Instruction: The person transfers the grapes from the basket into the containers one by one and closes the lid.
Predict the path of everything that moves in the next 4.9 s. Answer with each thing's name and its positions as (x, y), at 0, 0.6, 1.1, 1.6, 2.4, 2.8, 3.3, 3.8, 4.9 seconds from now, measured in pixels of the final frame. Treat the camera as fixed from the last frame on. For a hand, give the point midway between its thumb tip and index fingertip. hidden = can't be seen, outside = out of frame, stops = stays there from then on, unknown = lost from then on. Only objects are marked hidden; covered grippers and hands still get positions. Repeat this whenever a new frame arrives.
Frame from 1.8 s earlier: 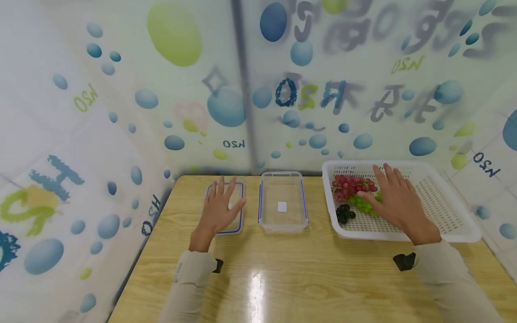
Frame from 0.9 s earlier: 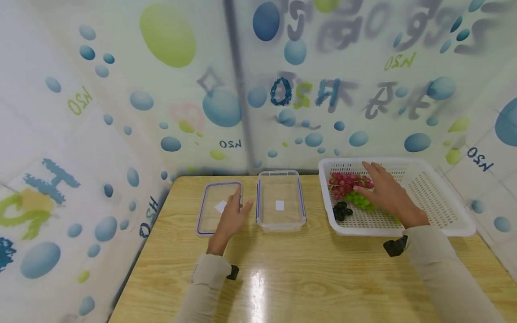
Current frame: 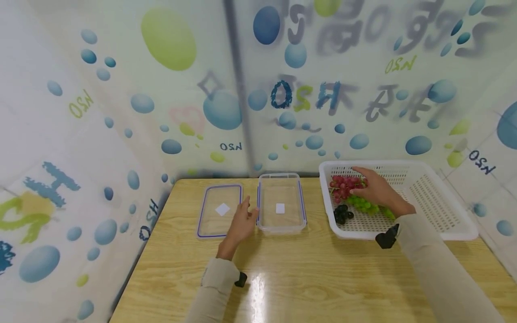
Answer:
red grape bunch: (342, 188) (342, 188) (343, 187) (343, 187) (343, 186) (344, 182) (342, 174) (332, 166) (280, 195)
right hand: (347, 180) (345, 182) (343, 185) (343, 188) (347, 185) (350, 180) (347, 171) (332, 161) (281, 194)

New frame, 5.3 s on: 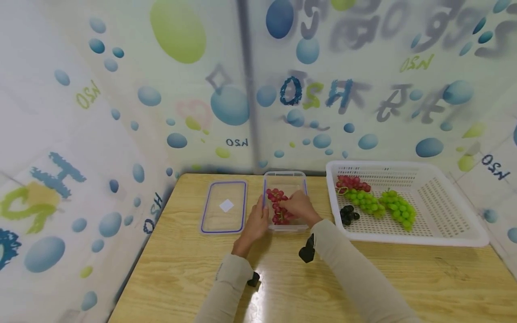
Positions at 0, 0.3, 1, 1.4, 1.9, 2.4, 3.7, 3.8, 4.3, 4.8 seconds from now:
right hand: (278, 207) (275, 210) (277, 205) (285, 189) (314, 171) (345, 172) (354, 198) (355, 199) stops

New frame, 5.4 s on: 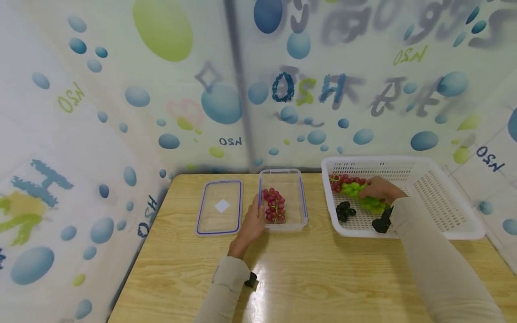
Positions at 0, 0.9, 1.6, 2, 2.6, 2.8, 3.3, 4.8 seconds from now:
green grape bunch: (361, 195) (356, 183) (346, 172) (332, 169) (314, 173) (310, 175) (302, 181) (290, 203)
right hand: (356, 196) (348, 181) (340, 161) (326, 161) (308, 167) (304, 169) (297, 175) (283, 200)

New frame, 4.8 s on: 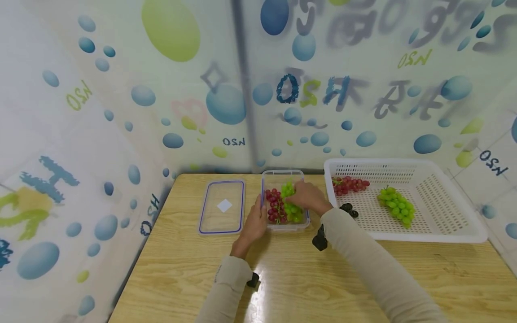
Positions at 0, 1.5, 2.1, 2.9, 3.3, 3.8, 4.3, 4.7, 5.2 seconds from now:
red grape bunch: (350, 186) (350, 186) (350, 186) (350, 186) (340, 181) (340, 182) (341, 182) (346, 176) (343, 169)
right hand: (285, 200) (309, 171) (333, 168) (338, 182) (333, 189) (336, 192) (339, 186) (345, 176) (339, 167)

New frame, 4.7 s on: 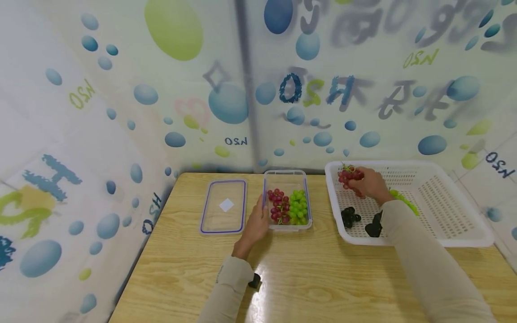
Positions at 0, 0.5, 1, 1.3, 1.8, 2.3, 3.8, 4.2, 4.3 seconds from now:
red grape bunch: (350, 178) (347, 170) (338, 156) (328, 150) (305, 154) (291, 161) (283, 179) stops
right hand: (348, 177) (342, 168) (334, 152) (322, 147) (301, 152) (287, 160) (284, 177) (291, 172) (296, 169)

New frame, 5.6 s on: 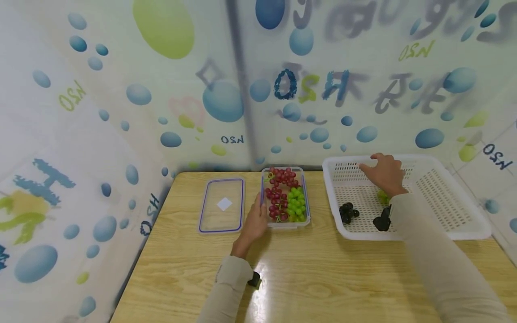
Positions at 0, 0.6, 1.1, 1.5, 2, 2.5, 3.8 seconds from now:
green grape bunch: (385, 196) (385, 196) (385, 196) (389, 199) (386, 199) (376, 195) (337, 172)
right hand: (362, 161) (377, 181) (377, 194) (381, 197) (379, 193) (367, 184) (335, 155)

